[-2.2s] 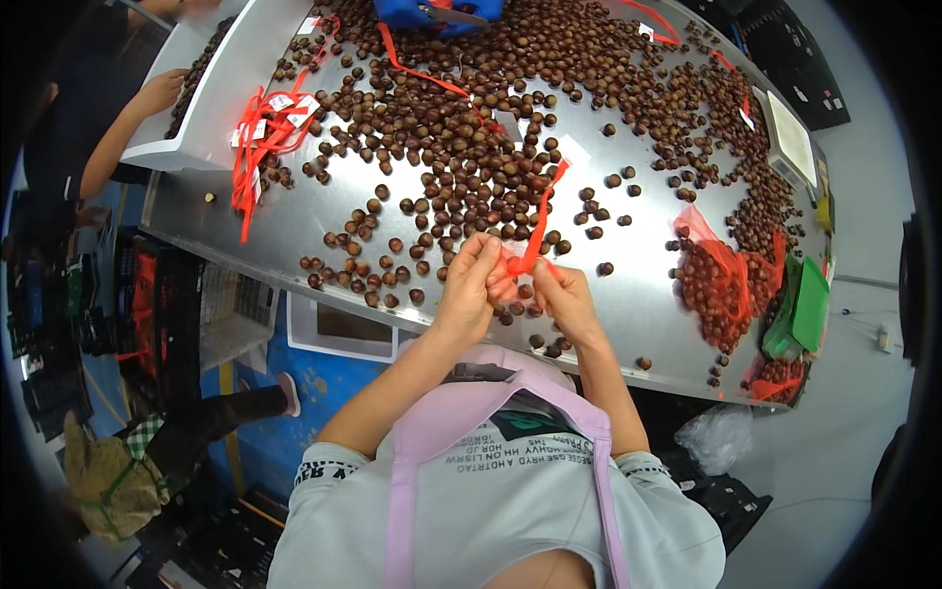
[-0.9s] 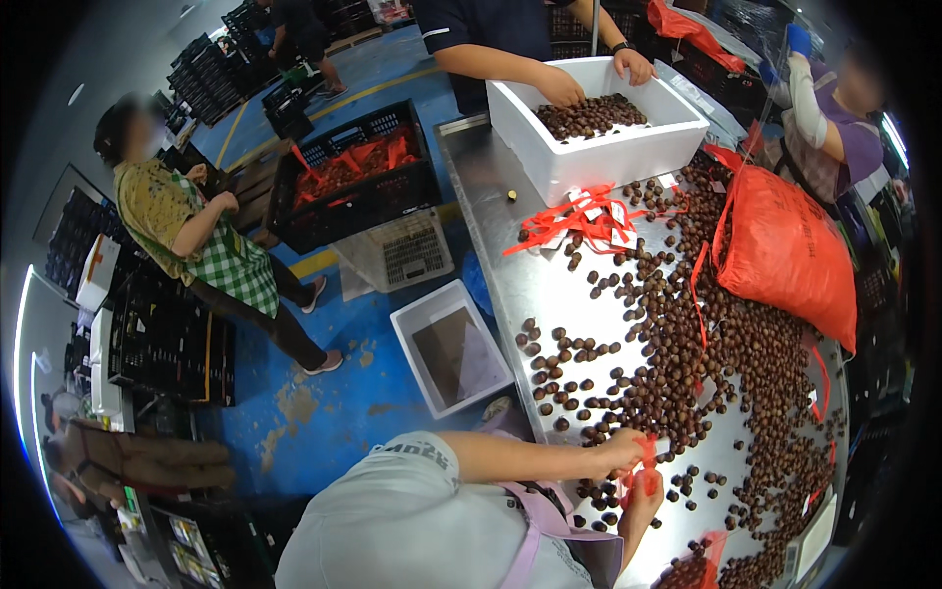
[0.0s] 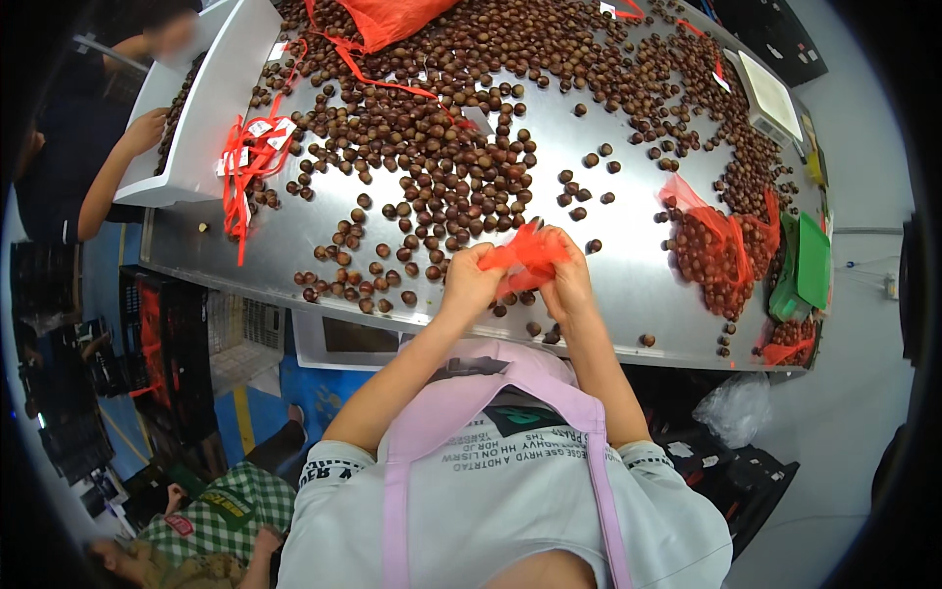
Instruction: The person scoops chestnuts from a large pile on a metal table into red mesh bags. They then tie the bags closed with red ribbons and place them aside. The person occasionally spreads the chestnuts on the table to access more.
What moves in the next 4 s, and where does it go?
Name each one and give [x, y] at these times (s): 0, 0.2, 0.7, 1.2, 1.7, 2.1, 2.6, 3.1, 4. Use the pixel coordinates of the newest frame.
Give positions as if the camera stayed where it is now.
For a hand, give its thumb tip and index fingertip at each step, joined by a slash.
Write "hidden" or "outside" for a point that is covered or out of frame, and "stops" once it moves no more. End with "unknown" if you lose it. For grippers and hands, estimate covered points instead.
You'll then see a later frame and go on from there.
red mesh bag: [524, 258] [514, 263] [511, 267] [533, 273] [562, 371] [527, 291] [506, 141] [506, 87] [517, 137]
left hand: [506, 261]/[505, 264] [493, 233]/[494, 239] [481, 243]/[486, 248] [505, 247]/[507, 264] [538, 346]/[550, 343] [489, 281]/[508, 274] [457, 124]/[458, 126] [438, 55]/[426, 63] [491, 114]/[482, 123]
right hand: [549, 233]/[541, 236] [545, 240]/[541, 253] [550, 247]/[544, 245] [569, 237]/[568, 241] [597, 357]/[581, 349] [555, 268]/[551, 266] [545, 122]/[536, 123] [563, 51]/[558, 68] [537, 128]/[547, 129]

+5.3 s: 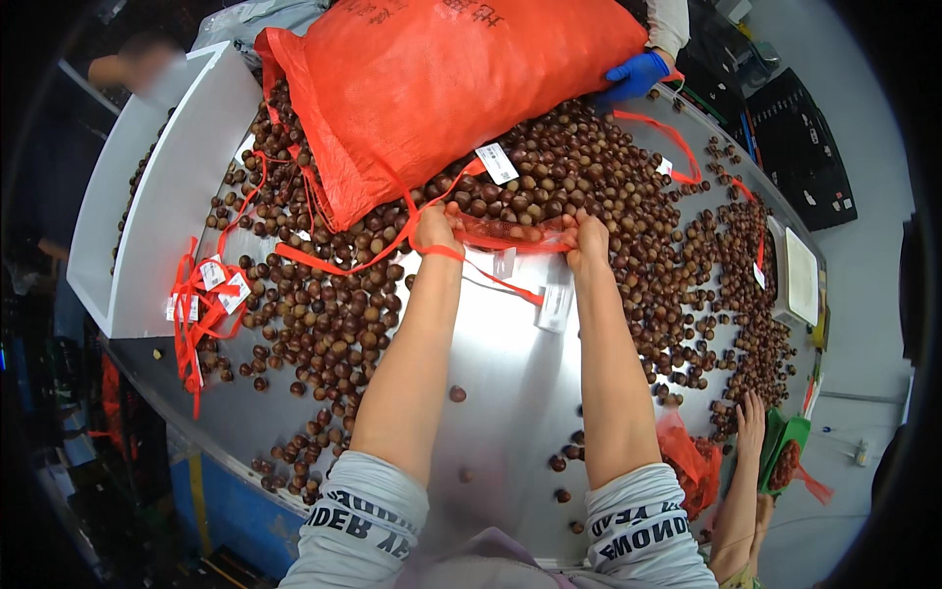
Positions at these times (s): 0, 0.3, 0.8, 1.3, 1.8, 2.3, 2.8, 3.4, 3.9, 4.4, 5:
red mesh bag: [511, 234] [508, 209] [505, 183] [493, 221] [513, 281] [568, 393] [550, 481] [525, 490] [525, 501] [540, 506] [625, 478]
red mesh strip with white tag: [474, 267] [473, 255] [470, 250] [460, 282] [422, 359] [500, 539] outside stops
left hand: [440, 202]/[440, 196] [443, 184]/[447, 178] [450, 180]/[456, 175] [439, 202]/[446, 193] [450, 273]/[456, 268] [573, 387]/[575, 388] [527, 473]/[528, 472] [503, 498]/[501, 484] [533, 509]/[536, 502] [546, 540]/[556, 528] [463, 525]/[457, 490]
right hand: [580, 210]/[573, 211] [569, 160]/[559, 166] [522, 115]/[523, 132] [475, 159]/[462, 155] [574, 234]/[558, 248] [611, 373]/[598, 379] [606, 487]/[595, 474] [561, 404]/[569, 394] [574, 565]/[554, 564] [530, 525]/[538, 493] [735, 483]/[729, 484]

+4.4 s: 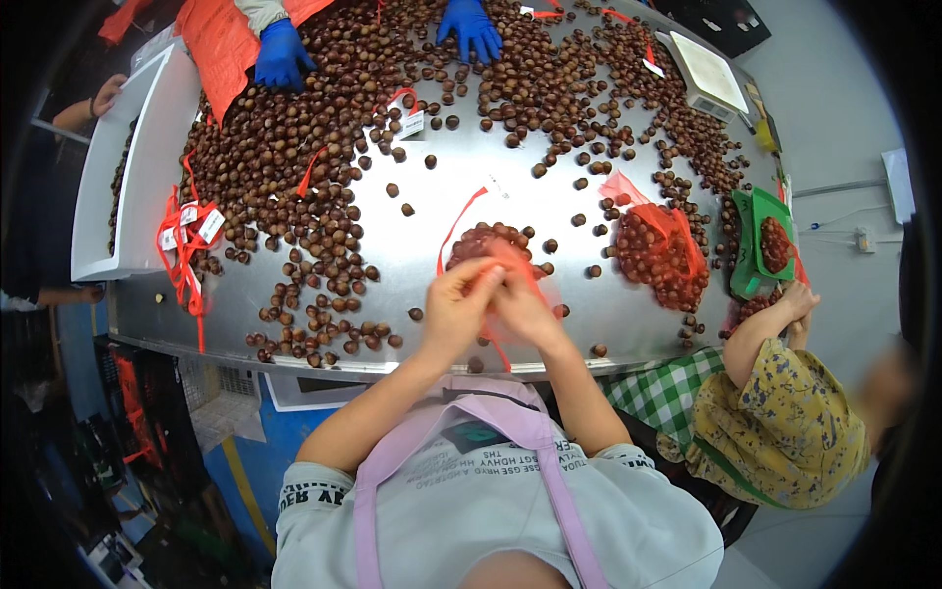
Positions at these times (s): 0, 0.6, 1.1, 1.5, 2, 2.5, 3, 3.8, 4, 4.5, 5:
red mesh bag: [493, 262] [574, 228] [689, 194] stops
red mesh strip with white tag: [397, 97] [397, 97] [397, 97] [397, 97] [407, 104] [460, 72] [536, 207] [209, 314] [193, 304] [194, 291] [194, 291]
red mesh strip with white tag: [442, 253] [442, 253] [442, 253] [436, 280] [343, 225] [269, 228] [128, 204] [170, 215] [170, 215] hidden hidden
left hand: [498, 271]/[506, 263] [425, 298]/[401, 250] [380, 283]/[336, 257] [411, 273]/[398, 225] [367, 263]/[386, 283] [278, 254]/[299, 251] [139, 210]/[134, 215] [169, 258]/[190, 267] [154, 245]/[160, 250] [292, 215]/[270, 181] [400, 276]/[396, 228]
right hand: [484, 273]/[483, 246] [682, 189]/[672, 188] [694, 174]/[693, 166] [451, 299]/[463, 292] [433, 121]/[457, 119] [624, 111]/[610, 85] [641, 219]/[621, 225] [391, 205]/[385, 191] [325, 219]/[317, 197] [456, 222]/[462, 194] [433, 209]/[447, 182]

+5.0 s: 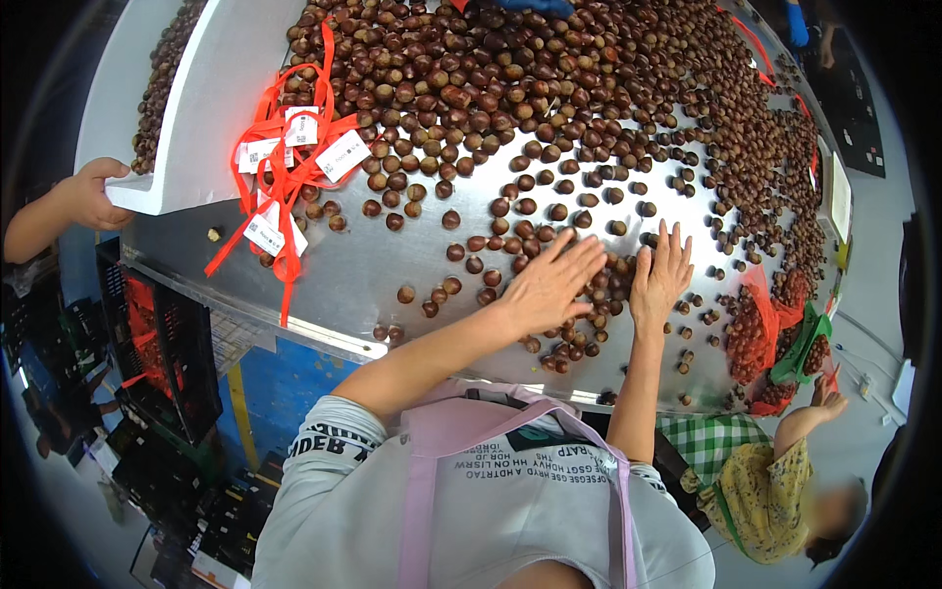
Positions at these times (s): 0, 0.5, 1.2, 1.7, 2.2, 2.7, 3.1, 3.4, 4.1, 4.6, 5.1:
left hand: [596, 308]/[605, 253] [544, 208]/[549, 180] [570, 252]/[575, 201] [558, 302]/[572, 261] [434, 356]/[410, 293] [568, 331]/[586, 269] [544, 275]/[551, 264] [464, 246]/[478, 245] stops
right hand: [644, 248]/[663, 224] [580, 175]/[590, 148] [584, 196]/[582, 168] [591, 216]/[595, 191] [539, 313]/[552, 263] [584, 293]/[590, 271] [550, 135]/[558, 102] [518, 102]/[514, 69] [577, 239]/[586, 203] [557, 55]/[565, 28] [584, 157]/[588, 124]

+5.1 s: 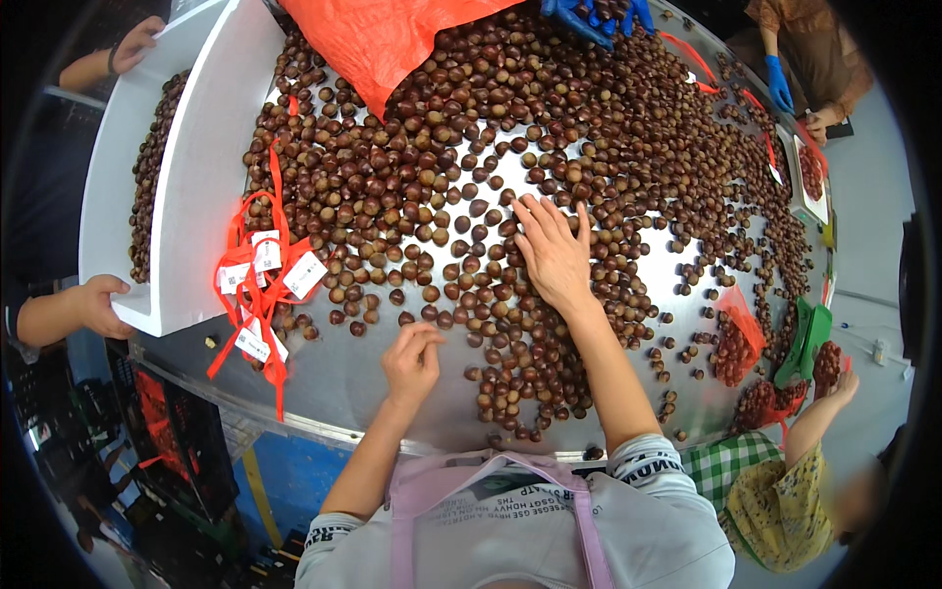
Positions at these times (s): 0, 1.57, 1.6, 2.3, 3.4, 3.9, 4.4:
left hand: [429, 338]/[437, 341] [427, 316]/[450, 328] [426, 319]/[446, 332] [431, 326]/[442, 338] [294, 249]/[309, 230] [349, 161]/[328, 119] [506, 234]/[507, 193]
right hand: [521, 236]/[519, 202] [482, 264]/[480, 238] [491, 225]/[490, 203] [515, 171]/[511, 155] [541, 315]/[545, 302] [534, 310]/[539, 298] [543, 307]/[549, 296]

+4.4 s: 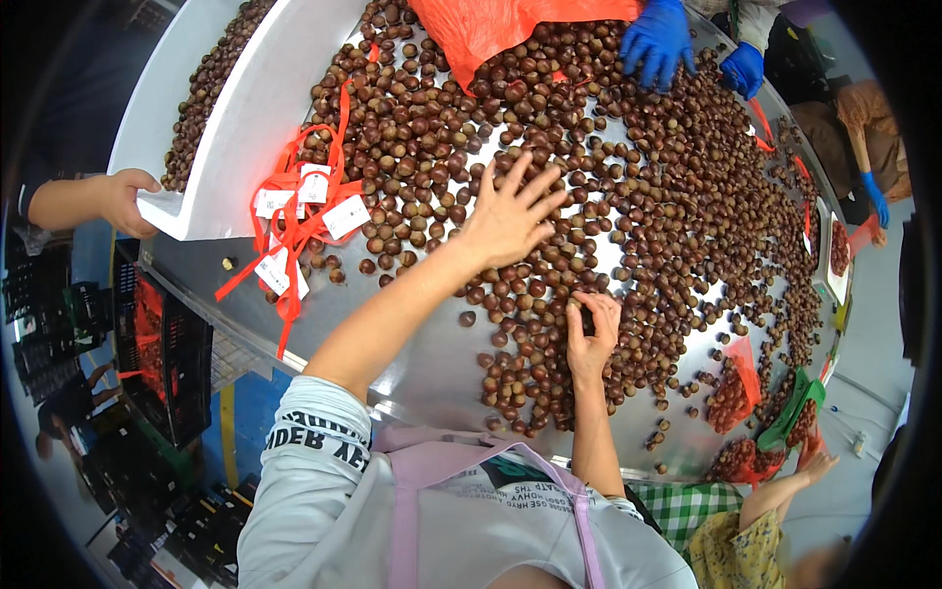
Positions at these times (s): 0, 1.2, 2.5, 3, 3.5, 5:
left hand: [552, 227]/[563, 189] [475, 147]/[464, 106] [537, 153]/[544, 145] [428, 204]/[436, 224] [410, 228]/[424, 246] [477, 225]/[484, 211]
right hand: [570, 307]/[579, 297] [597, 311]/[602, 304] [583, 310]/[593, 303] [571, 193]/[582, 168] [536, 128]/[545, 105] [603, 144]/[614, 143]

